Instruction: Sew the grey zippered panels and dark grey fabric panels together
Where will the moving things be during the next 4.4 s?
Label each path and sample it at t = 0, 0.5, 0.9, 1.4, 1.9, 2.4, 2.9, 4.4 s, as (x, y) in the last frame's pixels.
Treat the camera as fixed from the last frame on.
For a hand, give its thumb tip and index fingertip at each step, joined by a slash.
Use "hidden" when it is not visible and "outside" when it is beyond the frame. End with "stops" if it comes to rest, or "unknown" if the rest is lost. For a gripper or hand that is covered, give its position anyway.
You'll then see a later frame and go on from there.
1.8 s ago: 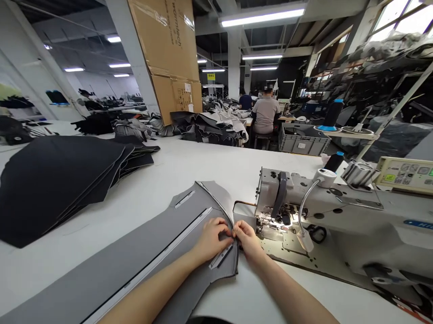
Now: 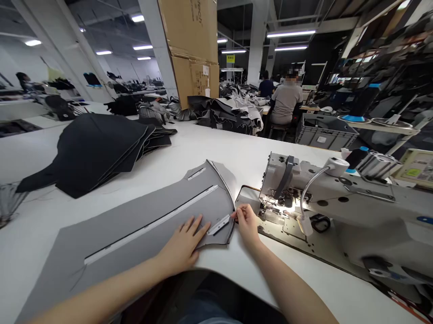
grey zippered fabric panel: (147, 230) (173, 217) (173, 219) (178, 207) stops
left hand: (191, 249)/(209, 225) (217, 230)/(219, 223) (237, 216)/(236, 216) (233, 211)/(234, 212) (235, 216)/(235, 220) (237, 216)/(238, 217) (233, 214)/(235, 219) (237, 211)/(234, 217)
right hand: (238, 206)/(239, 211) (250, 201)/(253, 207) (255, 201)/(257, 206) (239, 208)/(238, 207) (244, 218)/(241, 221) (239, 215)/(238, 218) (242, 213)/(240, 213) (241, 205)/(245, 210)

